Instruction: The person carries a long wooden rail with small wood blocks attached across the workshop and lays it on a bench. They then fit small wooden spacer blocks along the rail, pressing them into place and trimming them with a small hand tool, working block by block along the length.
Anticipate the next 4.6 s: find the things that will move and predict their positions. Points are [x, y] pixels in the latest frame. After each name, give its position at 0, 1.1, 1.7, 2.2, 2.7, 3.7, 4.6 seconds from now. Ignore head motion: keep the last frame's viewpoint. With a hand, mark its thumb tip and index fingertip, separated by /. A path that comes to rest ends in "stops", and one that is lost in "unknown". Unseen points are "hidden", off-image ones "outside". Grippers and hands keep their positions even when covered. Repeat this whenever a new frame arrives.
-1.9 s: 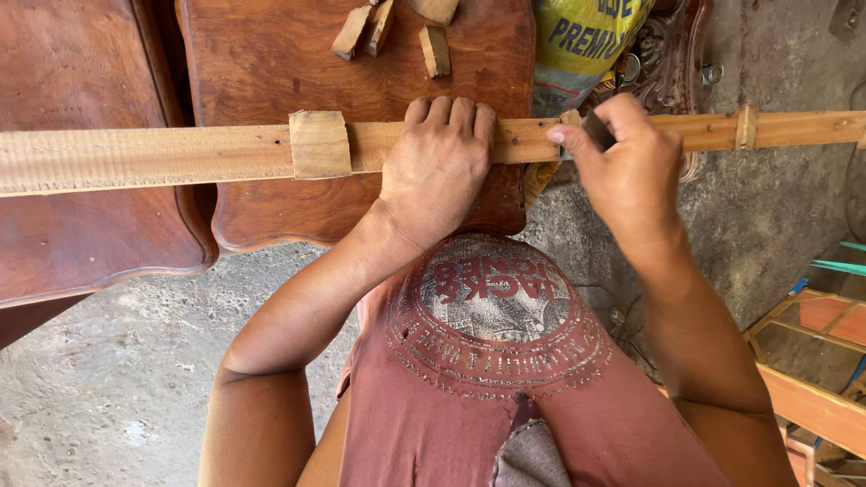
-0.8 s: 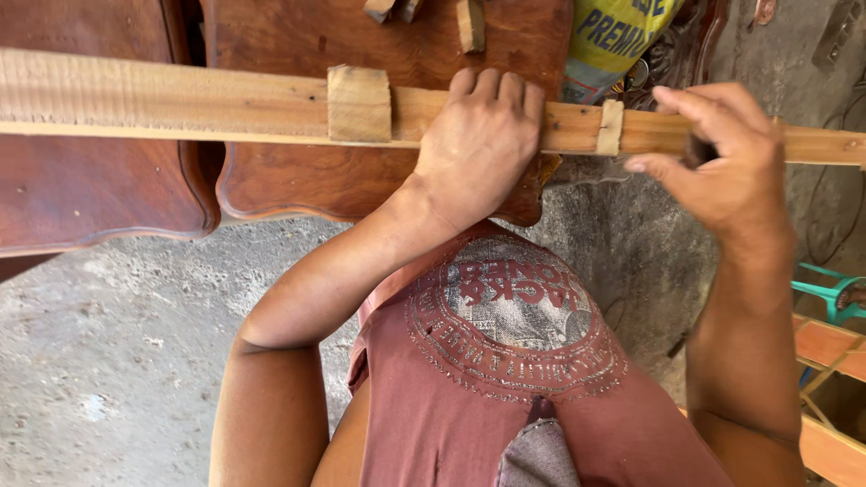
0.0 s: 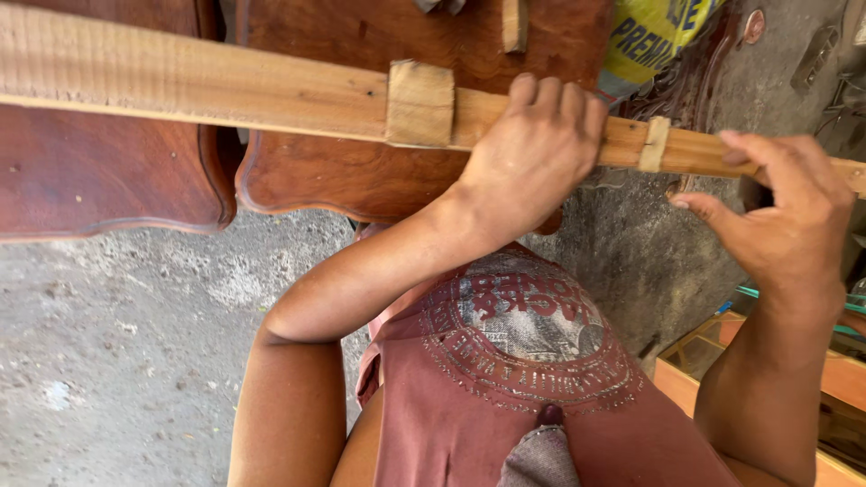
long wooden rail: [487, 122] [427, 57] stops
small dark metal blade tool: [752, 192] [623, 217] [584, 217] [561, 210] [526, 198] [466, 91] outside
wide wooden wedge block: [421, 104] [421, 104] [421, 104] [421, 104] [421, 104] [397, 70] [385, 59]
left hand: [563, 139]/[576, 97] [558, 164]/[597, 93] [563, 160]/[616, 107] [444, 168]/[447, 125] [315, 91]/outside [333, 41]/[316, 10] [330, 42]/outside
right hand: [668, 201]/[727, 139] [607, 229]/[625, 197] [576, 232]/[584, 202] [594, 218]/[590, 191] [505, 193]/[526, 154] [417, 120]/[426, 47] [394, 12]/outside

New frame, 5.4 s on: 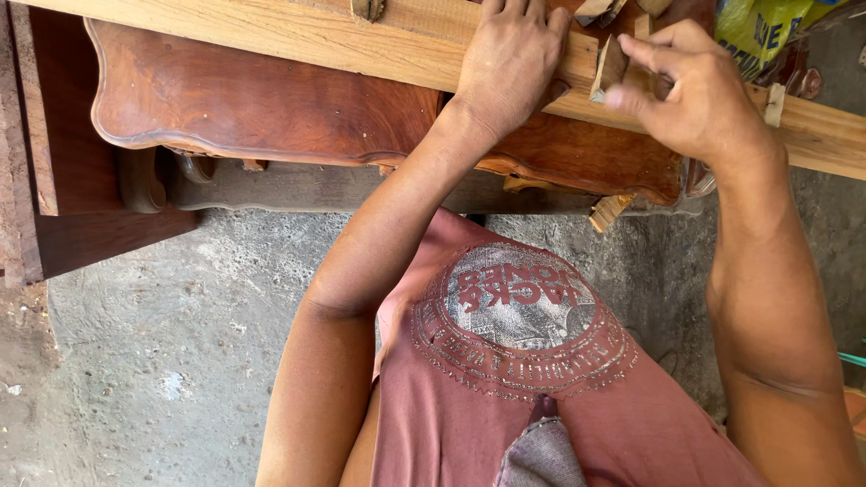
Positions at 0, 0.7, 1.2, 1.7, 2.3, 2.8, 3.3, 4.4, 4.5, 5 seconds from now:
small dark metal blade tool: [662, 85] [652, 66] [628, 120] [608, 165] [570, 164] [564, 167] [567, 171] [653, 75] [613, 88] [645, 69]
wide wooden wedge block: [609, 68] [611, 59] [607, 56] [576, 49] [564, 46] [558, 52] [567, 47] [635, 42] [616, 42] [609, 48]
left hand: [554, 80]/[542, 27] [563, 84]/[566, 16] [589, 80]/[605, 16] [554, 86]/[575, 8] [549, 94]/outside [537, 85]/[574, 25] [548, 87]/[576, 17] [587, 64]/[626, 14] [571, 70]/[606, 21] [575, 76]/[585, 36]
right hand: [613, 98]/[629, 41] [606, 102]/[627, 32] [630, 99]/[661, 17] [592, 181]/[615, 129] [573, 175]/[585, 143] [564, 176]/[576, 153] [566, 179]/[577, 151] [627, 75]/[654, 34] [612, 74]/[632, 39] [604, 86]/[640, 37]

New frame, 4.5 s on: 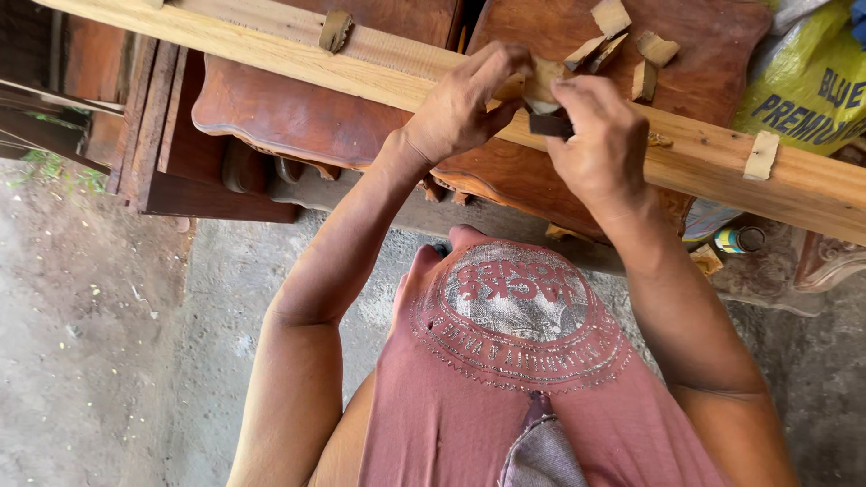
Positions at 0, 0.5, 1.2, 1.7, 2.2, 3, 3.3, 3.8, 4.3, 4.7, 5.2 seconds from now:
small dark metal blade tool: [549, 124] [582, 110] [585, 102] [588, 109] [597, 101] [569, 99] [607, 90] [685, 24] outside [685, 6] [563, 86]
wide wooden wedge block: [544, 84] [549, 91] [557, 93] [560, 90] [565, 93] [542, 84] [540, 76] [516, 14] [512, 27] [522, 23] [529, 18]
square wooden spacer block: [610, 16] [610, 16] [610, 16] [610, 16] [610, 16] [610, 16] [610, 16] [610, 16] outside [628, 30] [539, 87]
left hand: [517, 108]/[530, 66] [532, 115]/[529, 80] [527, 123]/[514, 67] [528, 99]/[523, 65] [527, 102]/[526, 65] [536, 103]/[531, 58] [517, 87]/[507, 71] [497, 25]/[489, 9] [496, 41]/[491, 23] [509, 34]/[498, 19] [513, 34]/[504, 14]
right hand: [552, 113]/[557, 82] [549, 124]/[571, 81] [559, 124]/[567, 60] [568, 126]/[565, 65] [565, 130]/[575, 61] [543, 117]/[552, 50] [563, 103]/[582, 45] [669, 40]/[680, 13] [622, 32]/outside [644, 71]/[618, 23] [545, 129]/[549, 63]

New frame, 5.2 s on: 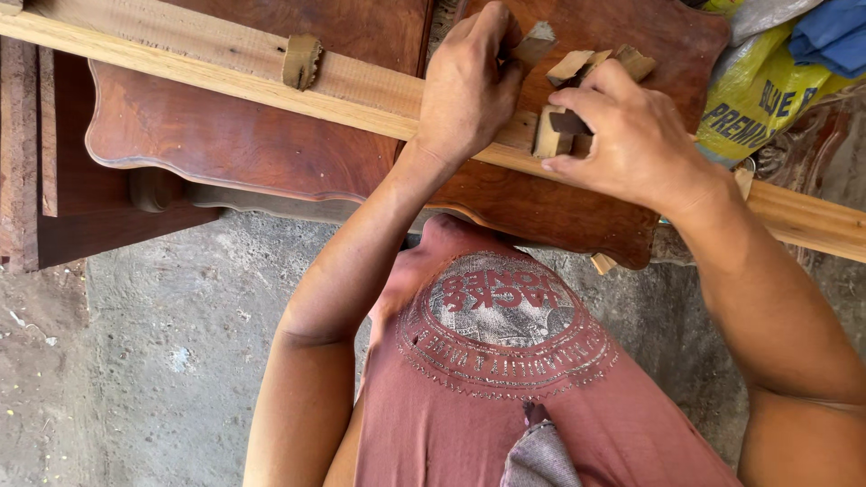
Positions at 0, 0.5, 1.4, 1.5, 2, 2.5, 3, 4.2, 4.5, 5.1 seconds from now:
small dark metal blade tool: [568, 123] [593, 123] [585, 177] [590, 167] [578, 157] [726, 72] [633, 75] [604, 63] [619, 19] [643, 100]
wide wooden wedge block: [533, 46] [537, 44] [538, 47] [539, 48] [540, 48] [527, 63] [537, 89] [545, 75] [542, 70] [549, 74]
square wooden spacer block: [551, 133] [566, 131] [550, 145] [550, 140] [546, 138] [693, 66] [623, 91] [613, 84] stops
pointed wooden wedge block: [568, 65] [568, 65] [568, 65] [568, 65] [568, 65] [568, 65] [568, 65] [568, 65] [574, 37] [541, 19]
left hand: [513, 60]/[506, 40] [510, 61]/[507, 38] [511, 63]/[508, 41] [511, 64]/[510, 40] [512, 65]/[512, 41] [520, 71]/[503, 55] [550, 77]/[526, 66] [561, 65]/[538, 53] [567, 63]/[546, 23] [538, 50]/[516, 36]
right hand: [547, 167]/[554, 97] [540, 159]/[577, 111] [536, 179]/[577, 144] [543, 173]/[580, 138] [543, 167]/[553, 125] [672, 107]/[697, 49] [631, 104]/[623, 70] [595, 93]/[595, 55] [588, 42]/[591, 30] [638, 137]/[629, 77]

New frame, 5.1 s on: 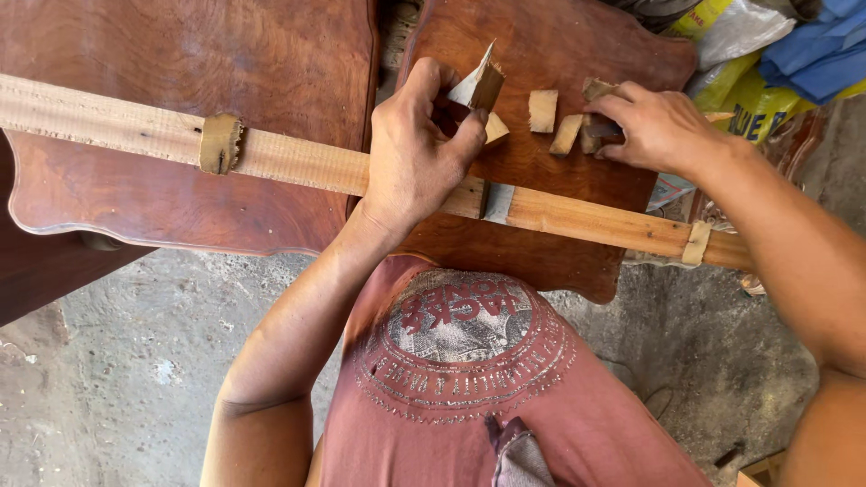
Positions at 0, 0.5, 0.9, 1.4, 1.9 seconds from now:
small dark metal blade tool: [605, 129] [532, 189] [529, 196] [524, 197] [638, 168]
pointed wooden wedge block: [478, 81] [475, 70] [483, 70] [486, 71] [515, 97]
narrow wooden spacer block: [590, 138] [506, 190] [503, 194] [504, 191] [496, 192]
left hand: [477, 111]/[453, 97] [474, 102]/[448, 86] [480, 97]/[455, 79] [484, 98]/[460, 73] [499, 121]/[491, 94]
right hand: [600, 167]/[590, 104] [512, 222]/[511, 159] [504, 223]/[504, 160] [502, 221]/[501, 159] [553, 170]/[613, 94]

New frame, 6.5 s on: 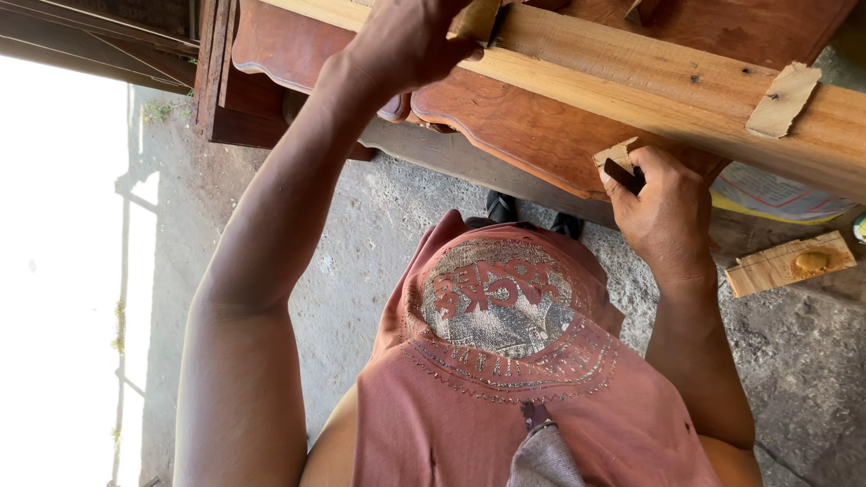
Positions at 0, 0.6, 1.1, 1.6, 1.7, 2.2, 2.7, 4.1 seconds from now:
small dark metal blade tool: [622, 176] [717, 61] outside outside outside outside [540, 0] [512, 26]
pointed wooden wedge block: [476, 20] [514, 1] [532, 4] outside outside [544, 13] [527, 8] [481, 2]
narrow wooden spacer block: [617, 157] [697, 12] outside hidden hidden hidden hidden hidden
left hand: [479, 55]/outside [503, 32]/outside [486, 42]/outside [491, 45]/outside [485, 39]/outside [487, 33]/outside [493, 32]/outside [483, 46]/outside
right hand: [603, 172]/[629, 178] [697, 61]/[712, 41] outside outside outside outside [512, 61]/outside [487, 72]/outside

